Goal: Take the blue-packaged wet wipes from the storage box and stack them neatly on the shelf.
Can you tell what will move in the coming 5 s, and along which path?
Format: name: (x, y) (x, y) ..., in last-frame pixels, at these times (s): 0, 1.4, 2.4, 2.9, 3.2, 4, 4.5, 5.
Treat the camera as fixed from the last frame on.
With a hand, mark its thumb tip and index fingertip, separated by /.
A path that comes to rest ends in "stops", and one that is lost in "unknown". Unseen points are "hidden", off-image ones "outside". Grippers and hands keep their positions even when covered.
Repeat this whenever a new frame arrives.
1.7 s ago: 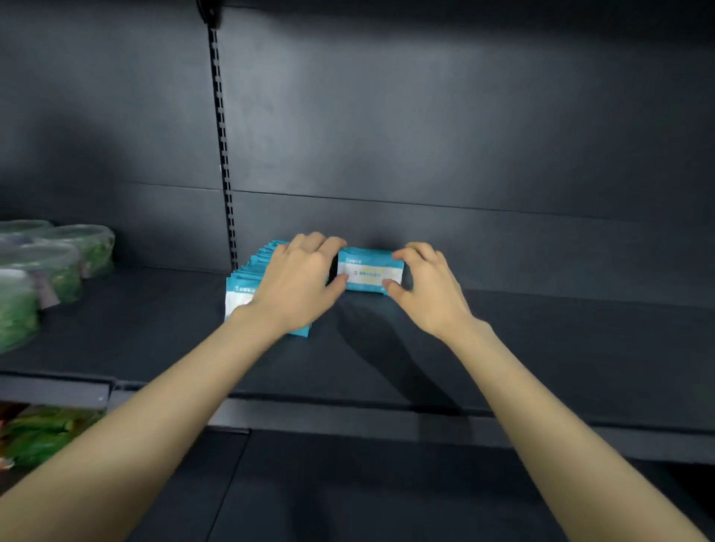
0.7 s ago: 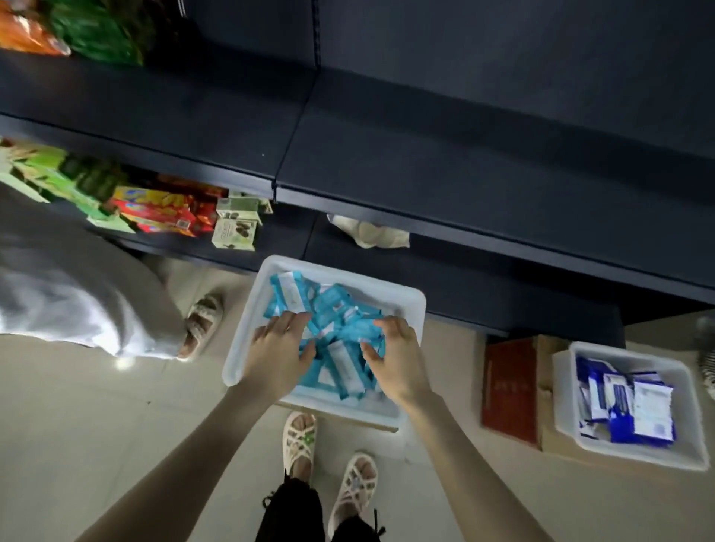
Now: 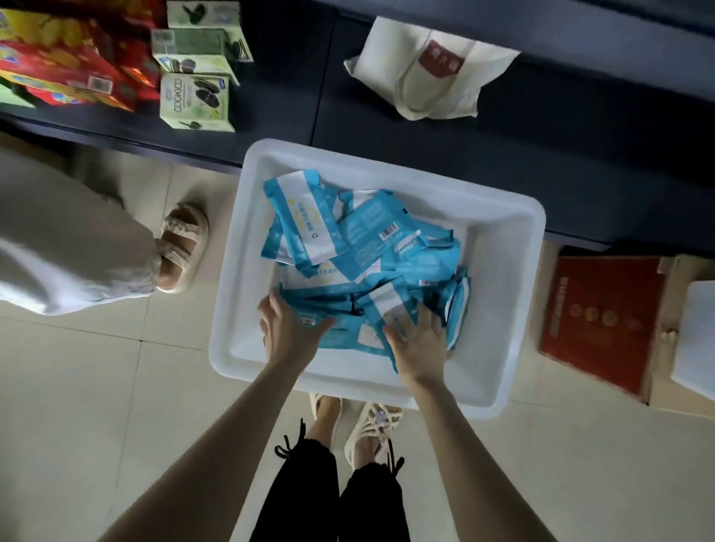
left hand: (335, 319)/(279, 286) outside unknown

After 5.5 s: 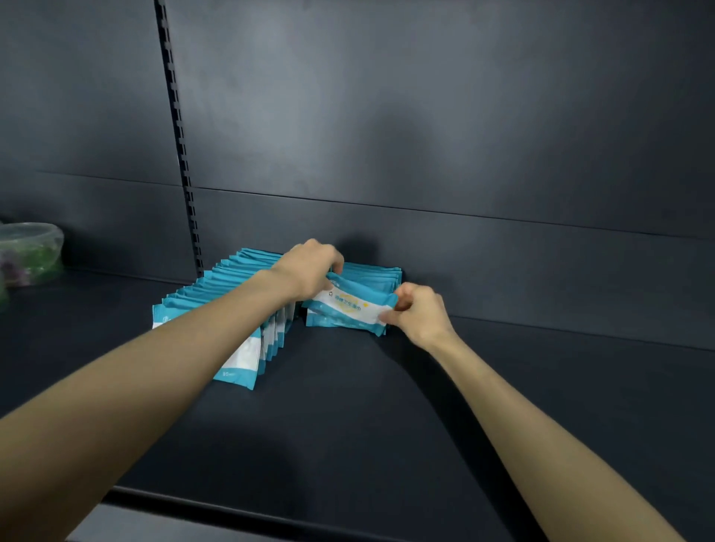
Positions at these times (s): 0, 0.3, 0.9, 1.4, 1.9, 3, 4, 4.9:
left hand: (331, 283)/(337, 266) (327, 302)/(332, 262) (329, 307)/(343, 248) (333, 303)/(338, 260) (328, 272)/(321, 243) outside outside outside
right hand: (378, 315)/(388, 307) (365, 320)/(379, 264) (361, 319)/(374, 261) (363, 316)/(374, 262) (365, 291)/(373, 252) outside outside outside

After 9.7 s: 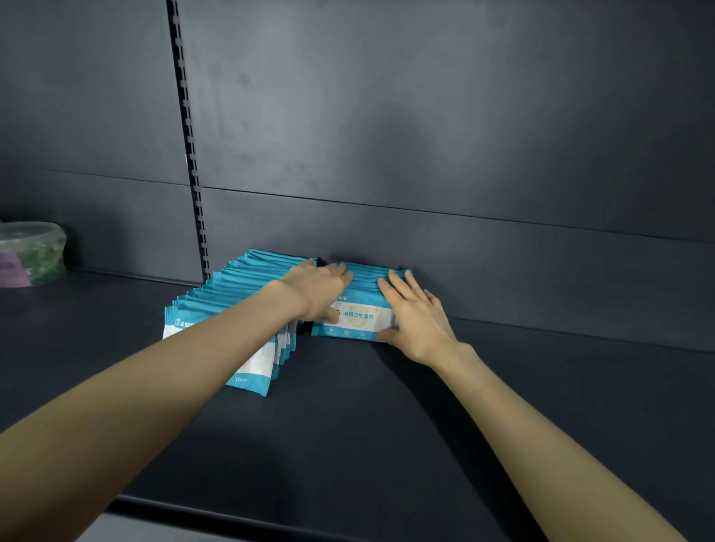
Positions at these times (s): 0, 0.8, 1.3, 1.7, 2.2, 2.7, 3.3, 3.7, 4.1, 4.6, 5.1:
left hand: (338, 313)/(351, 265) (329, 293)/(330, 239) outside outside outside outside outside outside outside outside outside/(276, 536)
right hand: (375, 328)/(382, 271) (379, 311)/(390, 254) outside/(327, 526) outside outside outside outside outside outside outside outside

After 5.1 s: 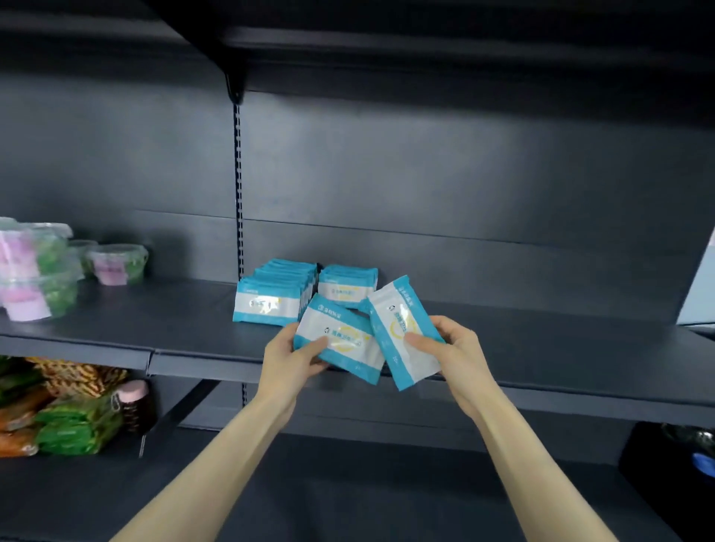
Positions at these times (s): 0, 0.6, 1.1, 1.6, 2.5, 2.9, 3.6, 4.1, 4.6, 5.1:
blue and white wet wipes pack: (341, 339) (348, 297) (344, 295) hidden hidden hidden hidden hidden hidden hidden
blue and white wet wipes pack: (403, 332) (390, 295) (382, 291) (353, 296) (344, 294) stops
left hand: (325, 337)/(321, 323) (339, 302)/(331, 293) (332, 297)/(318, 280) (329, 283)/(333, 271) (334, 305)/(342, 265) (335, 304)/(341, 264) (328, 293)/(334, 265) (321, 268)/(322, 241) (270, 415)/(266, 377) outside
right hand: (404, 332)/(408, 320) (392, 295)/(396, 287) (383, 290)/(385, 280) (360, 292)/(359, 280) (348, 304)/(355, 264) (350, 305)/(356, 266) (351, 304)/(356, 266) (348, 279)/(356, 250) (324, 403)/(332, 368) outside

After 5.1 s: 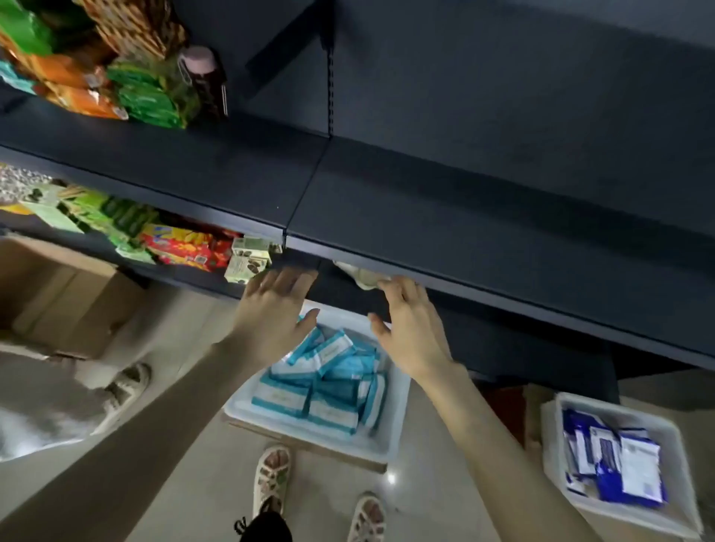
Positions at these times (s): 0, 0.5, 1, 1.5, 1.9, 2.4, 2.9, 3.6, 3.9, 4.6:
blue and white wet wipes pack: (304, 345) (304, 345) (299, 337) (294, 342) (334, 362) (485, 268) outside outside outside outside
blue and white wet wipes pack: (332, 350) (332, 350) (331, 347) (330, 352) (379, 372) (584, 279) outside outside outside outside
left hand: (310, 317)/(305, 283) (283, 343)/(279, 325) (293, 340)/(282, 331) (294, 348)/(289, 346) (335, 368)/(334, 361) (470, 292)/(468, 276) outside outside outside outside
right hand: (374, 318)/(382, 287) (315, 353)/(330, 342) (319, 350)/(341, 359) (326, 352)/(331, 356) (372, 375)/(377, 371) (583, 288)/(575, 271) outside outside outside outside

